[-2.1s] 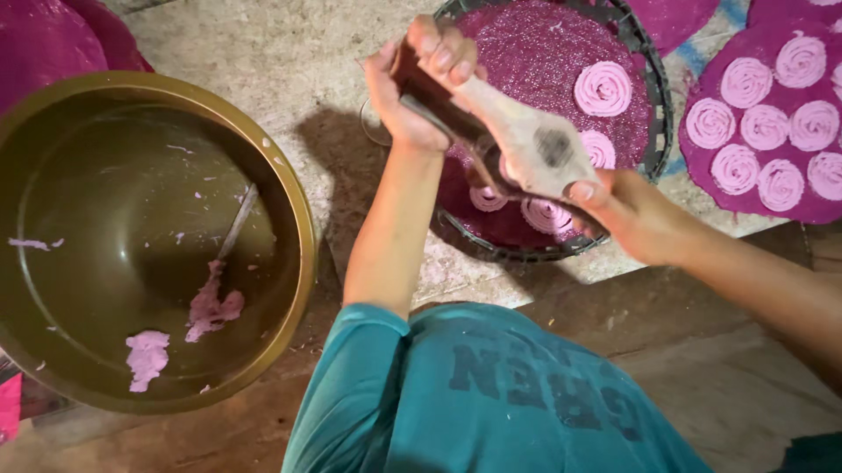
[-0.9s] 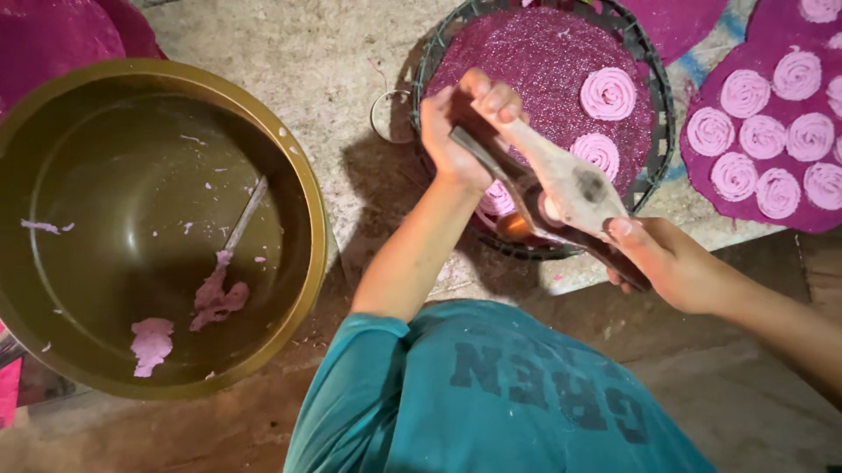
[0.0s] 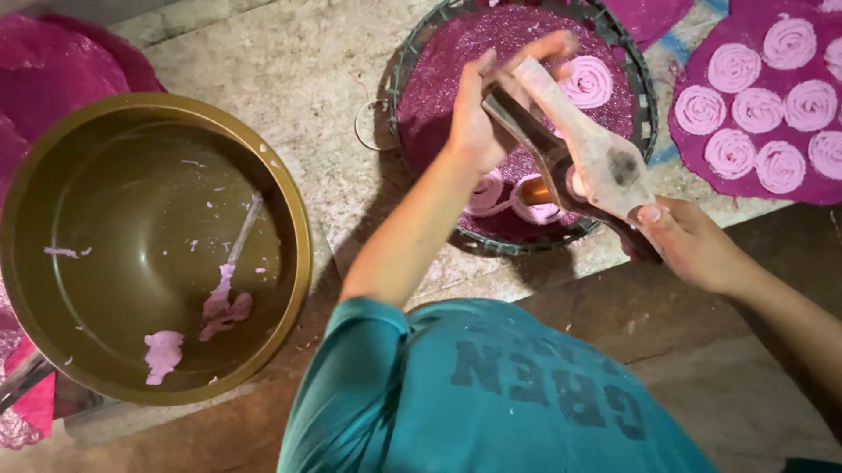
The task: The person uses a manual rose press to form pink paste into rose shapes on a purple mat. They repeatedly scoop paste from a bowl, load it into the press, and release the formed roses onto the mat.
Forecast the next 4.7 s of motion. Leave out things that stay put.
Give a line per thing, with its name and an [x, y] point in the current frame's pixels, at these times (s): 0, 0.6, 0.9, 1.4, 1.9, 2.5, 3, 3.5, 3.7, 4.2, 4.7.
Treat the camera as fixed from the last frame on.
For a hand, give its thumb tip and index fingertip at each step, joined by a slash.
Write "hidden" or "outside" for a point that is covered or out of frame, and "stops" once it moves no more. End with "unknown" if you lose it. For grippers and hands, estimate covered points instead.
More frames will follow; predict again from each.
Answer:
wooden rose press with orange nozzle: [585, 171] [612, 161] [645, 204] [701, 224] [656, 190] [492, 166] [473, 168] [470, 164] [491, 178] [457, 171] [486, 135]
left hand: [492, 69]/[536, 73] [489, 176]/[502, 150] [471, 184]/[497, 137] [457, 171]/[481, 147] [414, 172]/[388, 143] [368, 98]/[400, 119] [343, 97]/[376, 118] [332, 88]/[370, 109] [354, 107]/[387, 127] [326, 100]/[359, 118] [366, 58]/[393, 77]
right hand: [644, 206]/[634, 245] [649, 205]/[621, 230] [685, 262]/[621, 242] [731, 292]/[656, 247] [700, 247]/[621, 225] [543, 185]/[558, 220] [523, 185]/[540, 217] [521, 181]/[534, 209] [542, 191]/[565, 231] [507, 188]/[522, 213] [529, 151]/[540, 167]

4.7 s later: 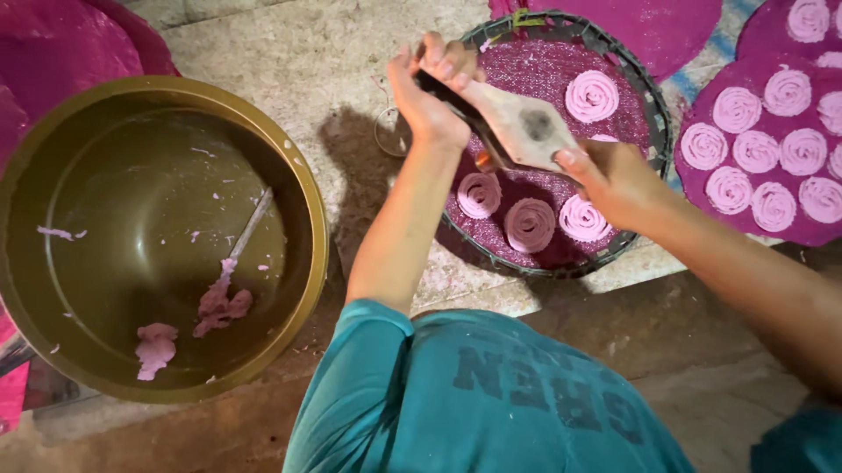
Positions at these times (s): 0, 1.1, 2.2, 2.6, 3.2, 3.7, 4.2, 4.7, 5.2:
wooden rose press with orange nozzle: [520, 131] [543, 153] [585, 140] [569, 122] [611, 129] [678, 185] [643, 195] [403, 207] [220, 284]
lump of pink paste: [155, 348] [155, 348] [155, 348] [155, 348] [155, 348] [155, 348] [155, 348] [172, 335] [59, 418]
left hand: [408, 45]/[434, 65] [410, 25]/[445, 54] [496, 28]/[506, 56] [495, 81]/[512, 86] [477, 154]/[483, 130] [463, 165]/[465, 159] [269, 247]/[277, 213] [185, 340]/[189, 319] [81, 389]/[76, 364]
right hand: [562, 151]/[567, 170] [604, 187]/[606, 233] [625, 168]/[614, 183] [614, 157]/[606, 175] [648, 171]/[616, 190] [708, 249]/[641, 240] [663, 271]/[603, 251] [445, 293]/[406, 276] [253, 376]/[268, 333]

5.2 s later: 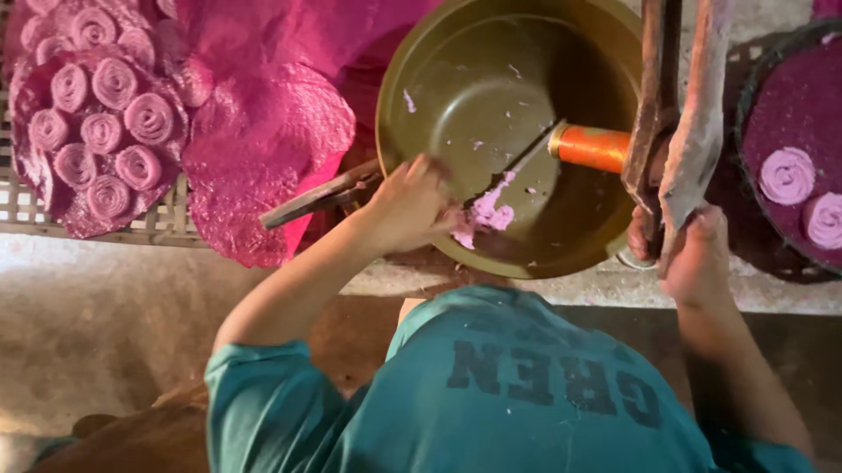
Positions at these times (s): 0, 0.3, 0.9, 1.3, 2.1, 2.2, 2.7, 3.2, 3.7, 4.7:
wooden rose press with orange nozzle: [668, 155] [510, 254] [461, 288] [397, 140] [402, 131] [398, 141] [400, 137] [400, 136] [397, 114] [444, 141]
thin paste-covered spatula: [513, 171] [513, 171] [513, 171] [513, 171] [536, 224] [537, 226] [531, 251] [542, 267] [535, 218] [468, 167]
lump of pink paste: [462, 231] [459, 226] [451, 214] [445, 204] [445, 204] [445, 204] [447, 208] [465, 221] [484, 206] [421, 160]
left hand: [461, 219]/[449, 203] [501, 261]/[518, 218] [392, 253]/[393, 248] [397, 197]/[405, 173] [420, 169]/[421, 156] [421, 170]/[422, 162] [419, 170]/[414, 158] [423, 159]/[402, 128] [416, 145]/[403, 117] [459, 173]/[442, 98]
right hand: [723, 222]/[645, 217] [575, 300]/[585, 245] [610, 329]/[599, 314] [553, 84]/[535, 55] [566, 238]/[555, 221] [589, 245]/[576, 230] [563, 253]/[545, 246] [581, 275]/[558, 262] [590, 236]/[579, 224] [507, 187]/[485, 155]

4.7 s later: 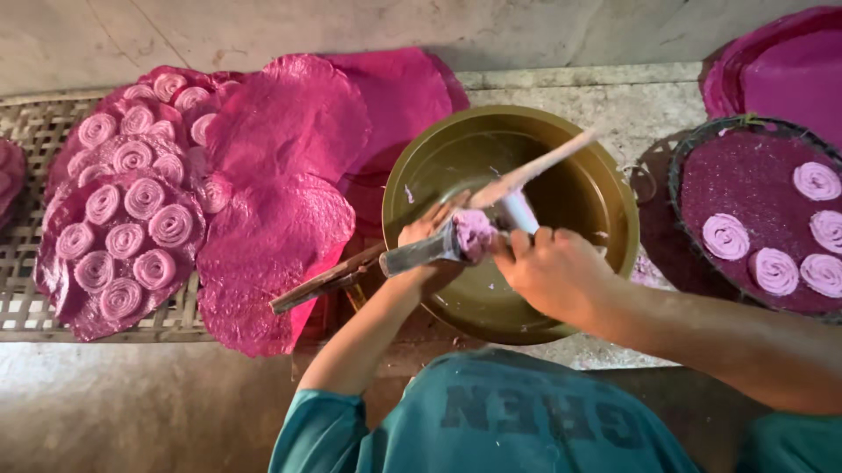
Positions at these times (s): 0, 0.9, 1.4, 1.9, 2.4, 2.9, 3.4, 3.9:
wooden rose press with orange nozzle: [471, 223] [441, 165] [469, 204] [455, 222] [413, 193] [433, 173] [414, 162] [679, 303]
thin paste-covered spatula: [497, 240] [497, 214] [504, 218] [493, 238] [497, 208] [490, 199] [478, 278] [451, 278]
lump of pink paste: [471, 231] [455, 179] [466, 211] [446, 220] [409, 204] [442, 191] hidden hidden
left hand: [484, 248]/[469, 191] [451, 197]/[431, 156] [467, 223]/[457, 176] [446, 235]/[442, 216] [435, 206]/[416, 174] [447, 198]/[430, 157] [415, 208]/[413, 191] [605, 338]/[631, 320]
right hand: [530, 255]/[509, 230] [522, 248]/[515, 228] [534, 231]/[532, 231] [544, 246]/[537, 234] [551, 232]/[547, 216] [509, 237]/[502, 232] [508, 279]/[496, 268] [792, 313]/[775, 241]

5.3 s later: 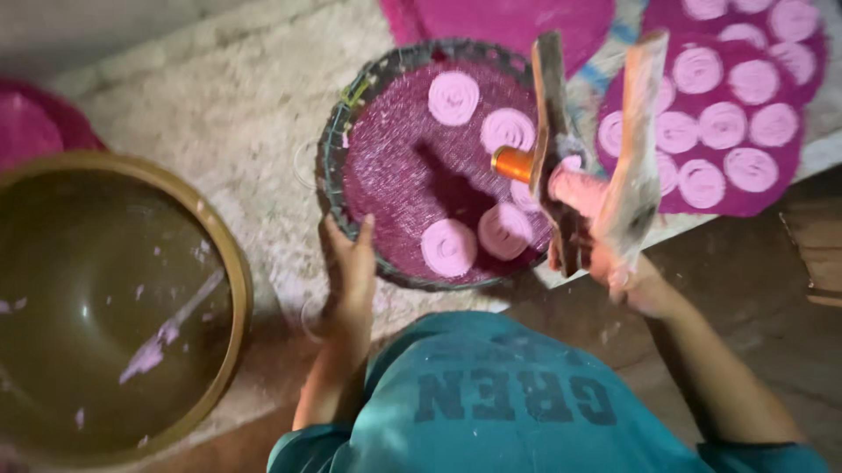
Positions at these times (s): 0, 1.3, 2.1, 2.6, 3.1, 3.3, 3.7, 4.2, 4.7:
wooden rose press with orange nozzle: [585, 188] [471, 186] [445, 200] [445, 165] [513, 186] [528, 189] [555, 133] [472, 198] [458, 176]
round woven tray with purple mat: [445, 164] [424, 149] stops
left hand: [369, 217]/[331, 205] [317, 135]/[360, 123] [265, 145]/[313, 132] [279, 103]/[322, 100] [368, 106]/[416, 89] [407, 135]/[438, 138] [426, 212]/[425, 178] [322, 141]/[385, 86] [326, 121]/[349, 124]
right hand: [622, 281]/[562, 229] [543, 211]/[537, 234] [529, 225]/[519, 244] [518, 188]/[518, 209] [594, 204]/[581, 248] [609, 207]/[571, 238] [618, 171]/[583, 179] [557, 201]/[528, 233] [512, 191]/[516, 216]

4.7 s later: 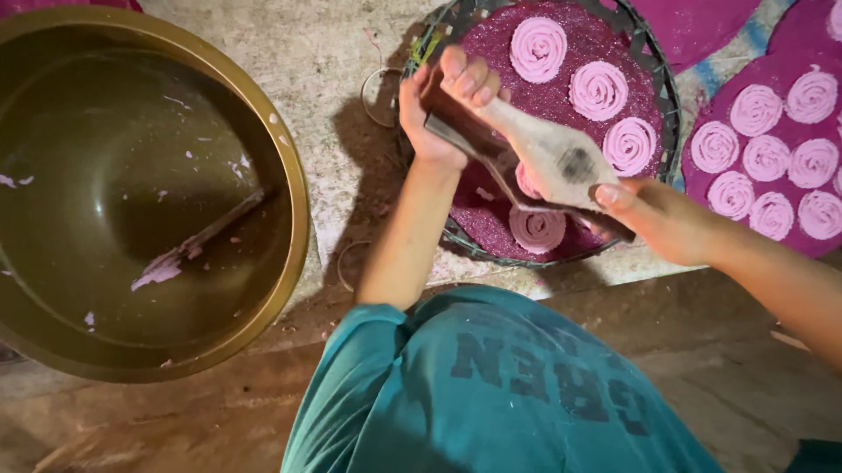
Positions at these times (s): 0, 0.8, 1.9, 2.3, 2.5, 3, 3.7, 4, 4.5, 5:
wooden rose press with orange nozzle: [546, 164] [537, 175] [516, 134] [556, 187] [577, 165] [548, 128] [652, 170] [654, 191] [663, 215] [668, 213]
left hand: [416, 67]/[444, 78] [383, 70]/[426, 78] [369, 27]/[414, 38] [415, 78]/[455, 93] [447, 53]/[495, 57] [455, 184]/[459, 155] [455, 210]/[470, 191] [500, 178]/[515, 162] [498, 162]/[504, 153] [485, 160]/[507, 158]
right hand: [597, 192]/[582, 217] [598, 202]/[588, 245] [570, 162]/[562, 195] [613, 200]/[614, 260] [641, 185]/[624, 239] [620, 160]/[572, 206] [717, 231]/[614, 214] [707, 250]/[612, 232] [707, 272]/[616, 247] [710, 272]/[622, 243]

